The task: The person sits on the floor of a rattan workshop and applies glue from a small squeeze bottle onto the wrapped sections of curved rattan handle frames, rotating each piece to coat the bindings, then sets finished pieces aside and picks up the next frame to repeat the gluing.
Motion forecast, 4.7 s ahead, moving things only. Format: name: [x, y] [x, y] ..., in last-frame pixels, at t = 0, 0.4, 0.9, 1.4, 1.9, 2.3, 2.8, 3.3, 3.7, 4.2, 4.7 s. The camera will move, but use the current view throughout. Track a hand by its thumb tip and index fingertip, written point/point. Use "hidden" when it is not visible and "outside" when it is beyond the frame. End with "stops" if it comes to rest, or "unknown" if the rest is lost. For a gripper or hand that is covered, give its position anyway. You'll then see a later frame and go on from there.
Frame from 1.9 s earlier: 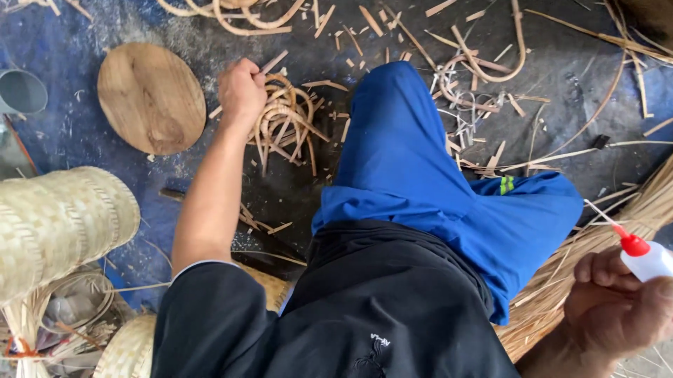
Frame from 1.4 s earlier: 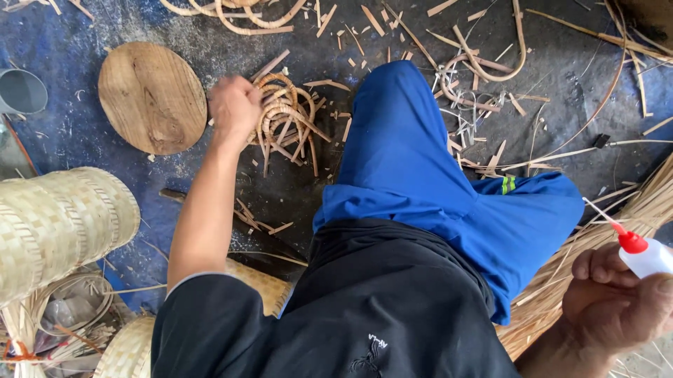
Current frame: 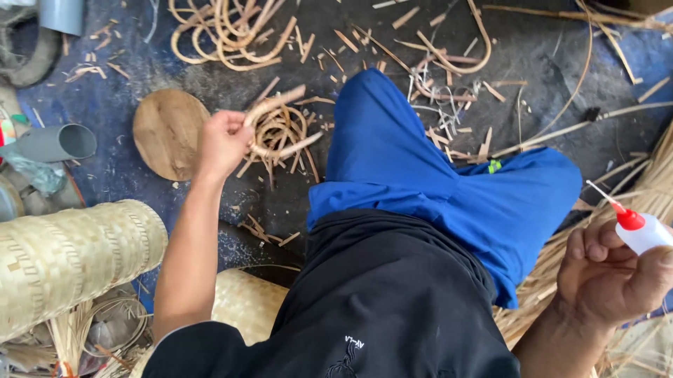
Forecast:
glue squeeze bottle with red cap: [641, 231] [641, 259] [627, 309] [603, 295] [599, 294] [591, 294] [658, 309] [645, 306] outside [595, 265] [594, 267]
U-shaped rattan handle with cream and brown wrap: [252, 134] [372, 163] [426, 180] [434, 186] [433, 186] [435, 187] [449, 207] [445, 224] [436, 232] [448, 219] [450, 218]
left hand: [251, 133]/[249, 125] [363, 140]/[365, 127] [415, 157]/[418, 145] [421, 166]/[418, 149] [421, 169]/[417, 150] [421, 170]/[417, 151] [440, 191]/[436, 170] [438, 199]/[441, 185] [434, 202]/[452, 203] [436, 205]/[458, 213] [435, 204]/[466, 214]
right hand: [671, 268]/[612, 246] outside/[632, 262] [635, 336]/[627, 289] [590, 303]/[626, 275] [578, 303]/[623, 274] [570, 298]/[621, 275] outside/[663, 287] [652, 332]/outside outside [591, 276]/[595, 253] [583, 272]/[602, 255]

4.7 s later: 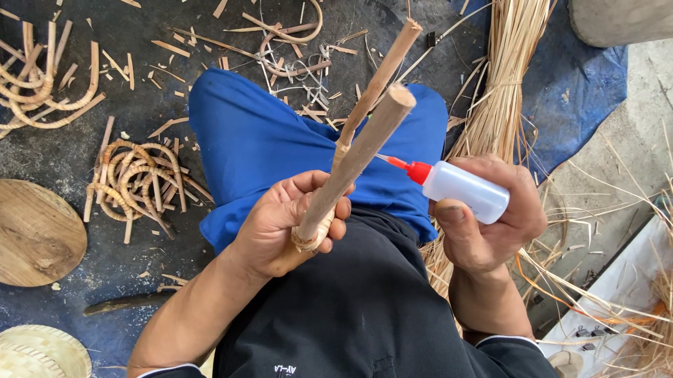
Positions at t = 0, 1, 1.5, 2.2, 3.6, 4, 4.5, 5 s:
glue squeeze bottle with red cap: [459, 189] [501, 112] [485, 97] [475, 90] [496, 133] [521, 169] [521, 193] [495, 219]
U-shaped rattan handle with cream and brown wrap: [326, 200] [96, 95] hidden hidden hidden hidden hidden hidden
U-shaped rattan handle with orange wrap: hidden hidden hidden [110, 182] [179, 164] [254, 149] [311, 187] [324, 188]
left hand: [305, 193]/[344, 184] [88, 100]/[94, 101] [115, 169]/[105, 164] [112, 196]/[107, 189] [149, 147]/[171, 135] [232, 139]/[250, 129] [306, 185]/[312, 174] [322, 192]/[326, 173]
right hand: [449, 201]/[463, 171] [520, 141]/[497, 163] [503, 125]/[474, 132] [494, 116]/[468, 135] [520, 156]/[491, 141] [556, 191]/[511, 171] [547, 219]/[510, 181] [499, 240]/[494, 198]

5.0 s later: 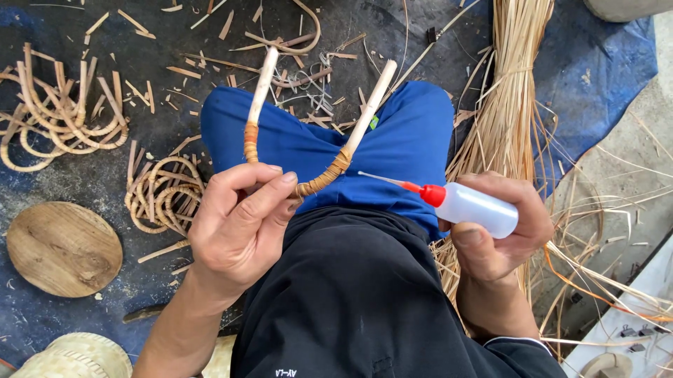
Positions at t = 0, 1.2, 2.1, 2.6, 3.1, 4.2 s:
glue squeeze bottle with red cap: [470, 208] [444, 211] [576, 143] [467, 200] [446, 202] [442, 182]
U-shaped rattan handle with orange wrap: [292, 190] [289, 193] [331, 249] [278, 205] [274, 204] [253, 194]
left hand: [294, 193]/[289, 175] [295, 197]/[286, 177] [332, 249]/[331, 240] [273, 235]/[271, 211] [267, 233]/[266, 206] [254, 219]/[247, 200]
right hand: [471, 230]/[472, 187] [427, 220]/[455, 181] [617, 165]/[560, 143] [467, 217]/[473, 177] [432, 220]/[458, 171] [430, 192]/[449, 153]

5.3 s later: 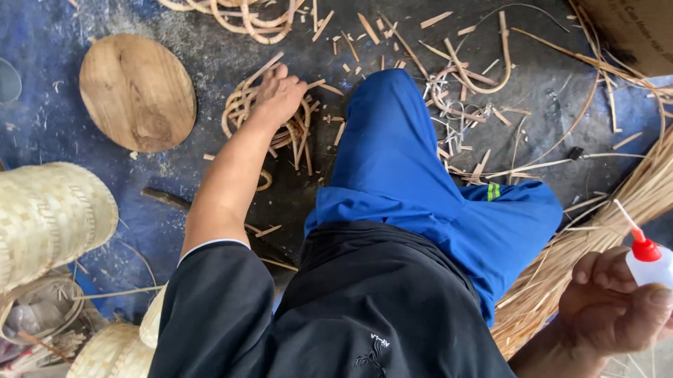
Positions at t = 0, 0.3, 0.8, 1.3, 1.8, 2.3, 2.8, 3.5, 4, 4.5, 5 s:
glue squeeze bottle with red cap: [652, 265] [645, 268] [634, 298] [619, 309] [575, 290] [570, 288] [575, 289] [573, 289] [578, 291] [569, 290] [569, 290]
U-shaped rattan handle with pale wrap: [276, 94] [286, 75] [408, 120] [452, 160] [460, 172] stops
left hand: [293, 91]/[300, 88] [268, 87]/[280, 76] [404, 110]/[405, 98] [438, 143]/[448, 151] [448, 156]/[457, 160] [449, 163]/[458, 164] stops
right hand: [661, 300]/[604, 296] [655, 296]/[629, 269] [650, 327]/[625, 290] [629, 330]/[615, 291] [561, 291]/[590, 275] [555, 287]/[592, 271] [555, 285]/[600, 273] [559, 286]/[598, 275] [566, 292]/[599, 275] [551, 288]/[592, 276] [551, 287]/[594, 278]

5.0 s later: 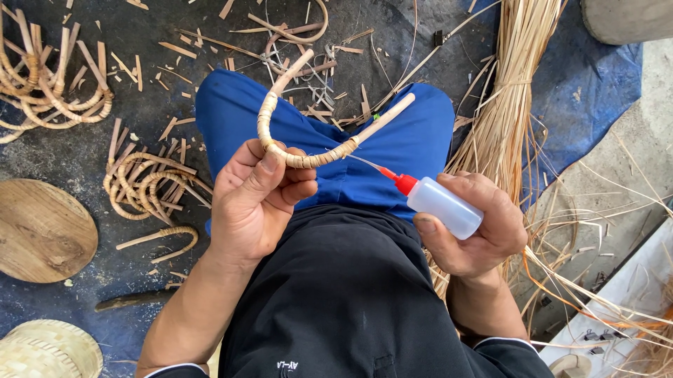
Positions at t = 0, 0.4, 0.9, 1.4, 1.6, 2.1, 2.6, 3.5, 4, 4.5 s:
glue squeeze bottle with red cap: [440, 206] [491, 202] [483, 205] [477, 199] [505, 206] [568, 175] [471, 182] [457, 182] [507, 155] [508, 105]
U-shaped rattan handle with pale wrap: [288, 160] [324, 181] [306, 172] [297, 178] [300, 153] [321, 204] [333, 200] [330, 194] [336, 177] [52, 135]
left hand: [268, 156]/[281, 148] [317, 184]/[314, 167] [311, 177]/[314, 167] [306, 181]/[319, 176] [301, 167]/[286, 151] [309, 180]/[324, 177] [321, 184]/[338, 186] [317, 181]/[334, 183] [313, 171]/[332, 166] [32, 141]/[37, 137]
right hand: [423, 213]/[456, 181] [496, 222]/[491, 180] [482, 223]/[485, 183] [474, 213]/[481, 179] [511, 225]/[506, 183] [592, 199]/[563, 165] [455, 190]/[475, 166] [443, 187]/[471, 162] [495, 166]/[504, 154] [519, 133]/[494, 127]

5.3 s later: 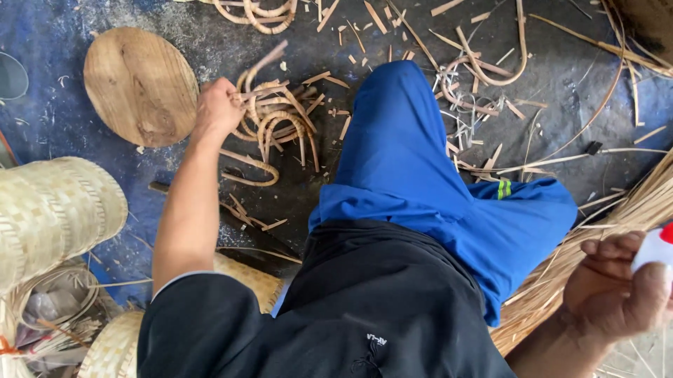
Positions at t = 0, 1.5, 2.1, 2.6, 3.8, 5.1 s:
glue squeeze bottle with red cap: [657, 250] [670, 338] [616, 324] [618, 327] [612, 326] [625, 300]
U-shaped rattan handle with tan wrap: [244, 97] [581, 221] [608, 233] [605, 231] [588, 228] [535, 268]
left hand: [238, 101]/[235, 101] [490, 160]/[491, 157] [489, 169]/[493, 164] [488, 174]/[493, 168] [485, 176]/[490, 170] [496, 221]/[505, 228]
right hand: [656, 279]/[627, 258] outside/[667, 317] [607, 333]/[630, 306] [603, 333]/[638, 308] [606, 331]/[637, 313] [618, 308]/[633, 284]

